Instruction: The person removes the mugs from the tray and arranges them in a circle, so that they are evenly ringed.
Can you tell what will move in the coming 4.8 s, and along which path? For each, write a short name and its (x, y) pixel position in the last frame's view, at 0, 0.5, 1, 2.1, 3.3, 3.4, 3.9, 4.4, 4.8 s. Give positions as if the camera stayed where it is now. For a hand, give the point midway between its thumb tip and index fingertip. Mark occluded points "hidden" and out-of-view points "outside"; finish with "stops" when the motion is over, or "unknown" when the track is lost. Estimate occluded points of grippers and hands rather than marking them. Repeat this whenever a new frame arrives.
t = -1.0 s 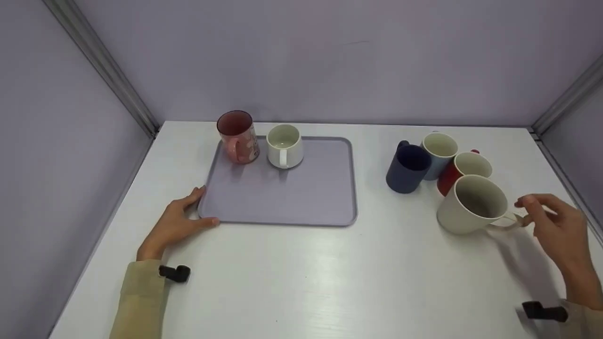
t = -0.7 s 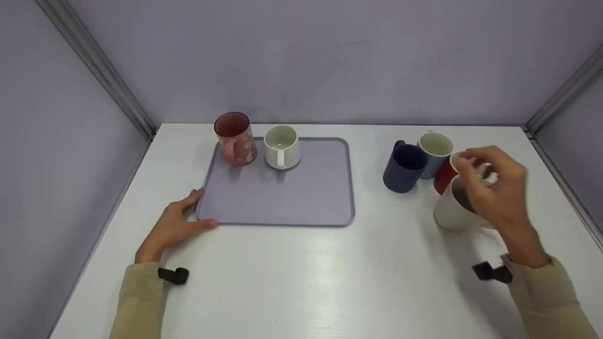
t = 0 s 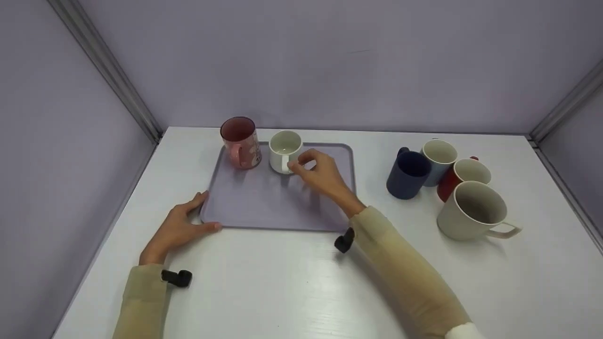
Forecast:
small white mug: (285, 153) (286, 152) (290, 146) (392, 190) (420, 205) (420, 205) (416, 203) (409, 199) (405, 198)
right hand: (295, 162) (283, 169) (294, 165) (399, 218) (420, 229) (420, 229) (417, 226) (407, 221) (399, 219)

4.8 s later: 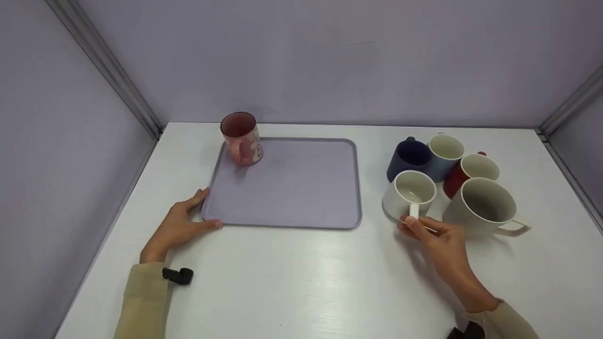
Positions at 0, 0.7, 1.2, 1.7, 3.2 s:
right hand: (404, 216) (381, 209) (375, 205) (373, 199) (274, 158)

